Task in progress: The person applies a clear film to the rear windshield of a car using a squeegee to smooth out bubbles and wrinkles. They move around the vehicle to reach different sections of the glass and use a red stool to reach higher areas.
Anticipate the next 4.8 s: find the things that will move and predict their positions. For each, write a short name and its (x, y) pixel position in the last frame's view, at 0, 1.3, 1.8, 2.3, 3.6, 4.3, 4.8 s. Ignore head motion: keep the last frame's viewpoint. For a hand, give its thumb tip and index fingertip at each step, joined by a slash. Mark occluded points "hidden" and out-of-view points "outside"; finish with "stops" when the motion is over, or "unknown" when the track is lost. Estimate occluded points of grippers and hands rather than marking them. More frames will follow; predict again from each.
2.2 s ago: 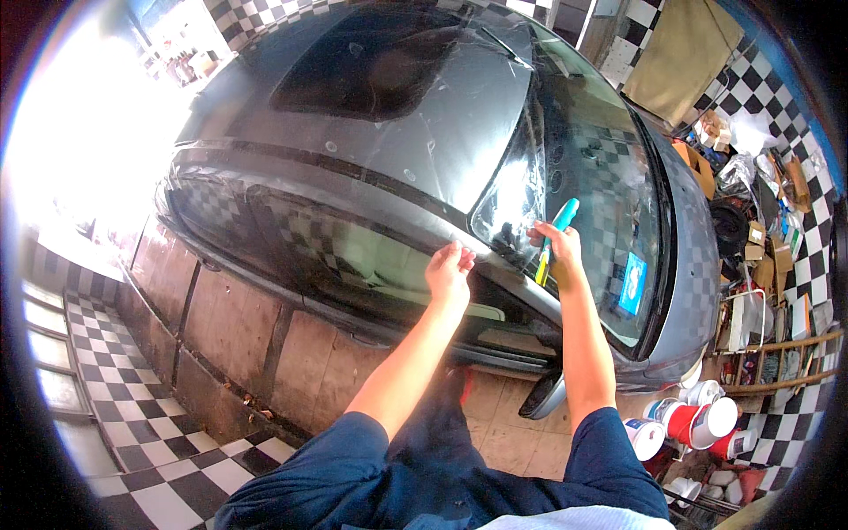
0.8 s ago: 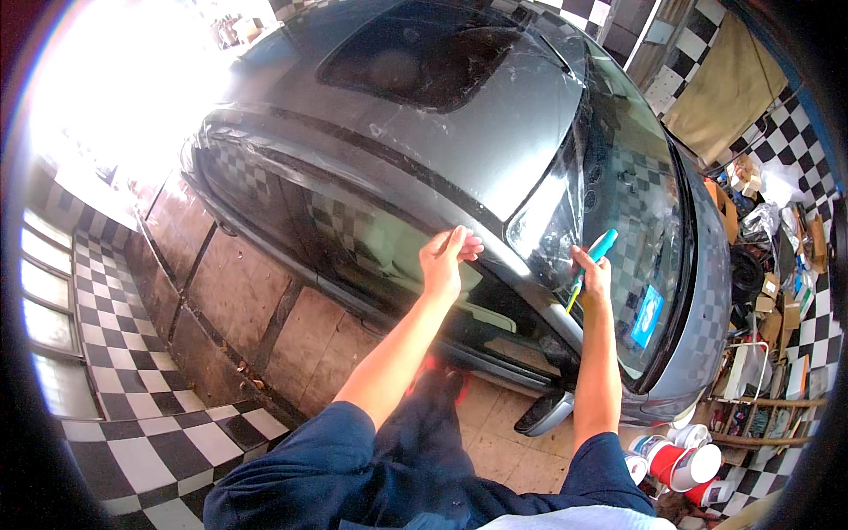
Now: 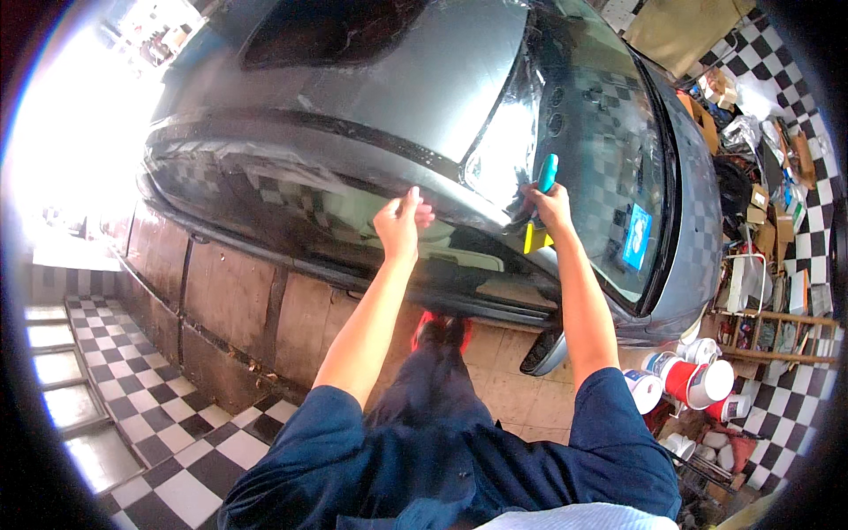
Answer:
teal squeegee with yellow-green blade: (541, 205) (564, 133) (556, 94) (554, 95) (558, 179) (545, 232) (537, 229)
clear plastic film sheet: (371, 93) (394, 74) (390, 72) (383, 72) (371, 91) (370, 97) (362, 81)
left hand: (416, 191)/(420, 203) (506, 228)/(513, 217) (502, 229)/(509, 222) (505, 231)/(512, 224) (516, 231)/(520, 219) (385, 182)/(383, 189) (384, 179)/(382, 184)
right hand: (529, 190)/(531, 195) (555, 107)/(551, 115) (542, 72)/(544, 81) (543, 79)/(547, 84) (534, 161)/(541, 166) (527, 202)/(529, 209) (528, 203)/(532, 213)

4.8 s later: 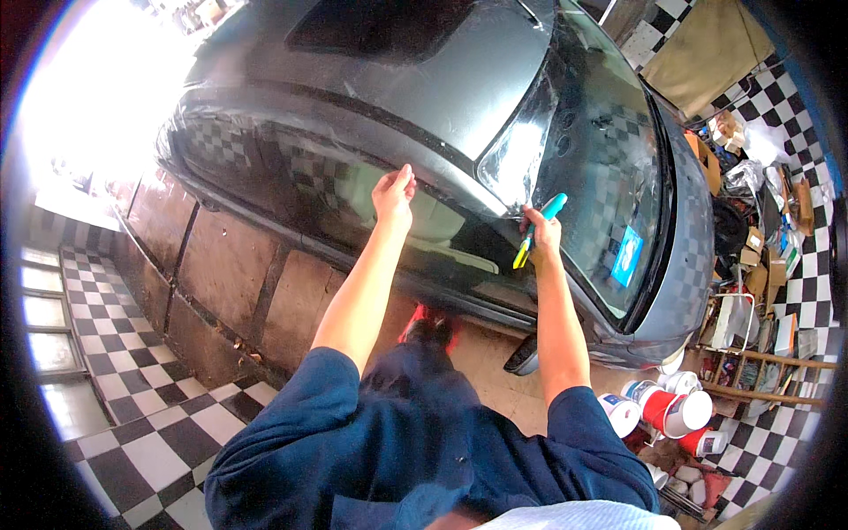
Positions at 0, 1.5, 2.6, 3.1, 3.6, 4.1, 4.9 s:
teal squeegee with yellow-green blade: (535, 231) (566, 213) (574, 75) (568, 77) (592, 47) (535, 60) (544, 108)
left hand: (407, 167)/(403, 171) (467, 185)/(483, 167) (453, 202)/(473, 193) (453, 202)/(475, 192) (456, 205)/(480, 191) (463, 199)/(478, 187) (474, 194)/(488, 175)
right hand: (530, 207)/(532, 216) (556, 186)/(557, 197) (558, 56)/(564, 66) (564, 62)/(574, 68) (580, 29)/(589, 42) (539, 53)/(537, 49) (550, 98)/(551, 100)

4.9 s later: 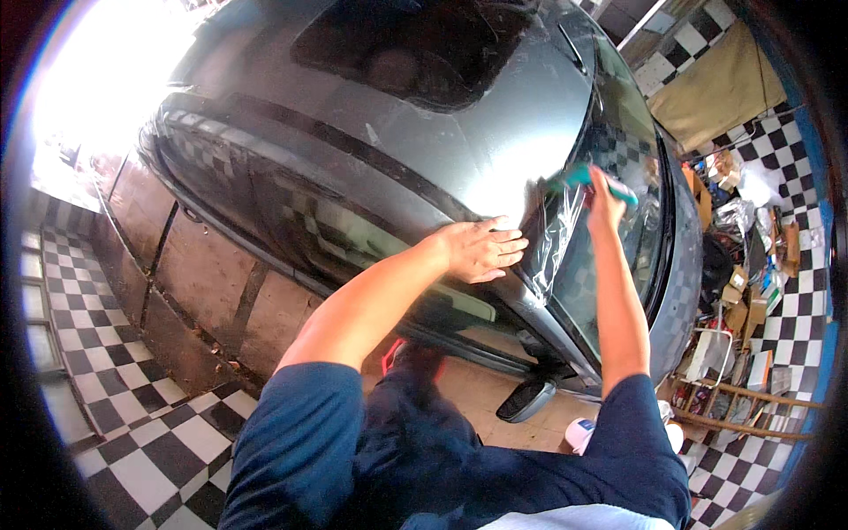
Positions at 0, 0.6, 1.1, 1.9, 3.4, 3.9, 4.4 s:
teal squeegee with yellow-green blade: (583, 178) (532, 245) (570, 193) outside outside (510, 53) (413, 51)
left hand: (501, 273)/(519, 253) (502, 233)/(519, 234) (435, 166)/(432, 171) (299, 81)/(287, 65) stops
right hand: (592, 169)/(591, 168) (559, 285)/(555, 236) (575, 229)/(580, 232) outside outside (523, 34)/(518, 32) (441, 44)/(432, 38)

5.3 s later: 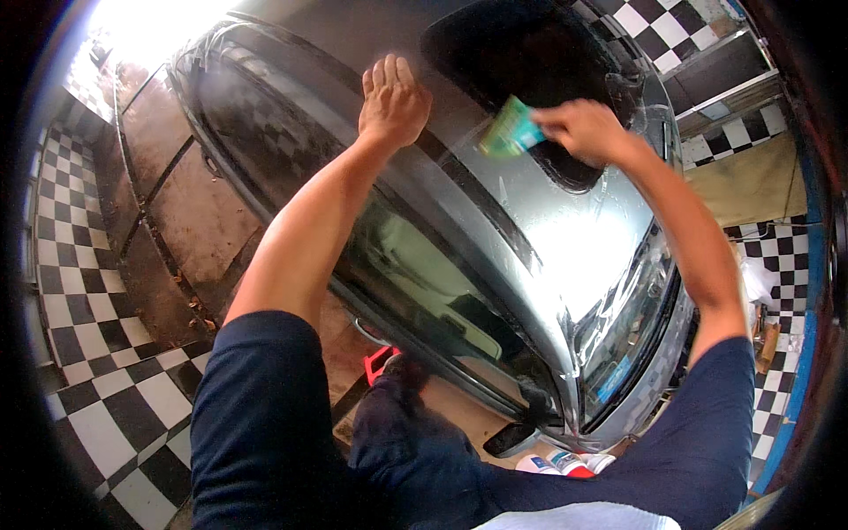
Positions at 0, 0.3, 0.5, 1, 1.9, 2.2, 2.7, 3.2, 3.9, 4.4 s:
teal squeegee with yellow-green blade: (517, 130) (626, 229) (508, 57) (589, 205) (647, 191) (614, 152) (621, 62) (587, 48) (614, 44) (638, 97)
left hand: (418, 84)/(399, 58) (424, 84)/(405, 58) (417, 83)/(401, 58) (415, 84)/(399, 58) (406, 85)/(394, 59) (402, 87)/(391, 60) (396, 92)/(390, 64) stops
right hand: (547, 131)/(534, 119) (643, 217)/(638, 210) (539, 62)/(525, 45) (617, 223)/(604, 202) (662, 193)/(653, 176) (634, 171)/(627, 153) (646, 71)/(641, 60) (607, 56)/(602, 46) (630, 51)/(625, 43) (655, 102)/(645, 89)

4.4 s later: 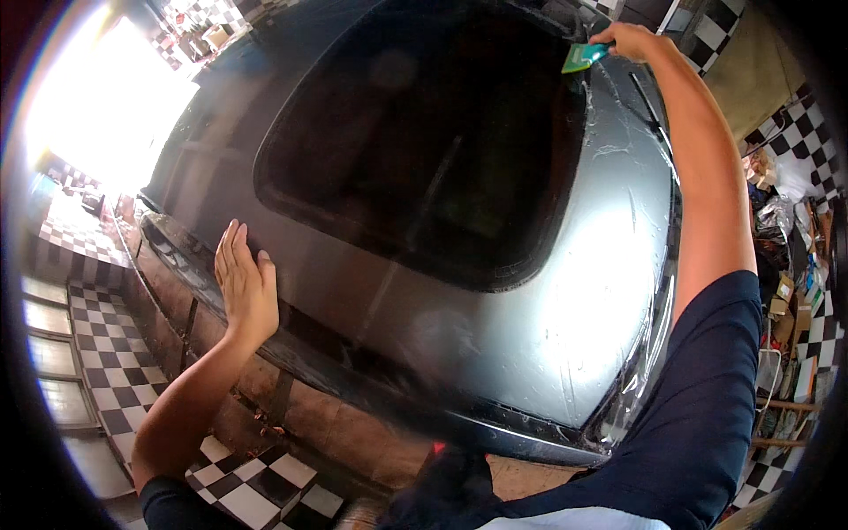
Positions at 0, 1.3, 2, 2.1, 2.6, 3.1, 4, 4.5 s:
teal squeegee with yellow-green blade: (587, 56) (657, 157) (540, 158) (553, 182) (486, 200) (533, 246) (373, 182) (525, 257)
right hand: (611, 51)/(590, 40) (679, 142)/(658, 131) (597, 155)/(563, 135) (609, 186)/(572, 169) (546, 207)/(510, 183) (578, 240)/(548, 211) (415, 178)/(396, 156) (573, 267)/(542, 251)

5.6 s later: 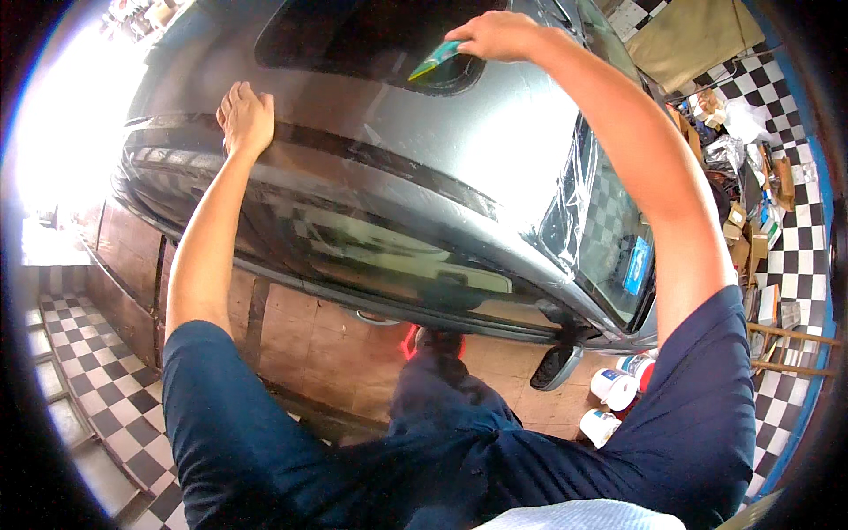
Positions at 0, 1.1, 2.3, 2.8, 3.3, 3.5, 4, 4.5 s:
teal squeegee with yellow-green blade: (440, 56) (561, 73) (577, 144) (521, 120) (587, 225) (531, 169) (522, 42) (626, 118)
right hand: (473, 44)/(458, 34) (581, 78)/(567, 64) (599, 146)/(581, 133) (561, 142)/(539, 121) (605, 230)/(588, 211) (572, 198)/(557, 175) (552, 53)/(538, 38) (639, 122)/(628, 109)

